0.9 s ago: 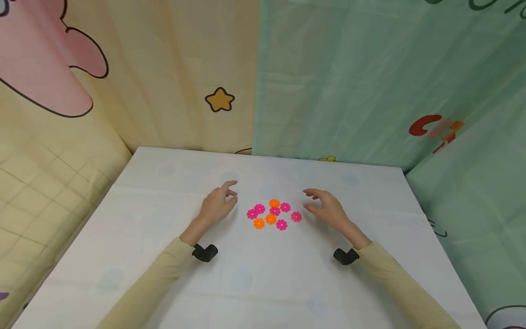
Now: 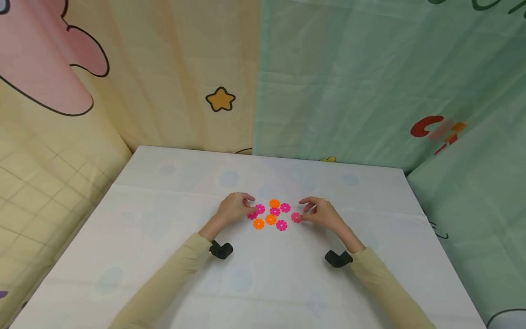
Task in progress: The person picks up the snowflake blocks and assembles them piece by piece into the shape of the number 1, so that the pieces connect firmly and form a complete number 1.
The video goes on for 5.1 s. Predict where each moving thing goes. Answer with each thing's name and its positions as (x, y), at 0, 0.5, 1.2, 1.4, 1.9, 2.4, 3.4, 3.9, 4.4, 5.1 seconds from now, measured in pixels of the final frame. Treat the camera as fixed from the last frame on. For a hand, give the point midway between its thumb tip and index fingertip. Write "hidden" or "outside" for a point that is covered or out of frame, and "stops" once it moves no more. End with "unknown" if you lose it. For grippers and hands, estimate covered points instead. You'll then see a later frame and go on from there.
pink snowflake block: (260, 209) (260, 209) (262, 208) (262, 208) (262, 208) (262, 202) (273, 202) stops
pink snowflake block: (296, 218) (296, 218) (296, 217) (296, 217) (293, 215) (294, 212) (285, 198) (283, 197) stops
left hand: (253, 206) (256, 209) (258, 210) (258, 210) (257, 208) (258, 205) (270, 202) stops
right hand: (299, 212) (297, 216) (296, 218) (296, 218) (293, 216) (295, 208) (287, 197) (284, 196) stops

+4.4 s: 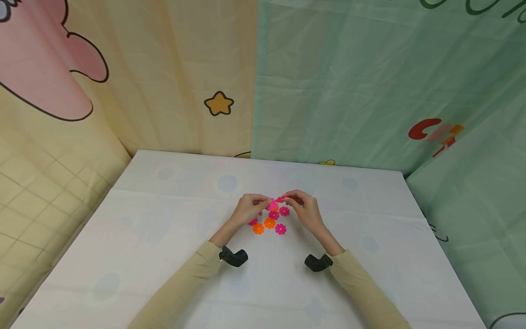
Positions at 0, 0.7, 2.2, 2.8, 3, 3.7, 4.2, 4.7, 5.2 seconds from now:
pink snowflake block: (273, 206) (273, 205) (272, 202) (271, 204) (271, 204) (271, 201) (267, 200) (261, 199) (259, 202)
pink snowflake block: (280, 199) (279, 200) (279, 198) (276, 199) (275, 200) (276, 195) (274, 197) (268, 198) (265, 201)
left hand: (270, 203) (268, 202) (269, 199) (267, 200) (267, 201) (268, 196) (270, 201) (262, 201) (259, 205)
right hand: (282, 199) (280, 201) (280, 197) (278, 200) (277, 200) (281, 194) (277, 196) (271, 205) (268, 222)

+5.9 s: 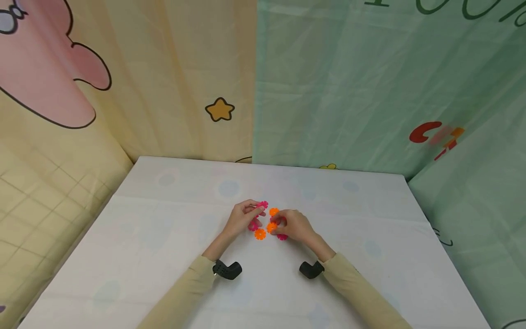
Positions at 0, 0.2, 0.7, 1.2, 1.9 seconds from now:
orange snowflake block: (272, 228) (272, 228) (275, 221) (280, 205) hidden
right hand: (270, 229) (272, 229) (274, 221) (278, 205) unknown

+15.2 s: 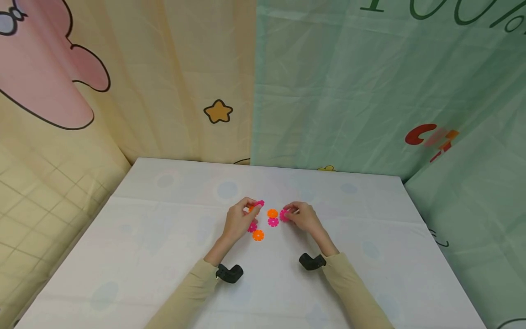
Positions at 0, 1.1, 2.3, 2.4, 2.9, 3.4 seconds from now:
pink snowflake block: (284, 216) (276, 200) (272, 202) stops
right hand: (283, 213) (275, 197) stops

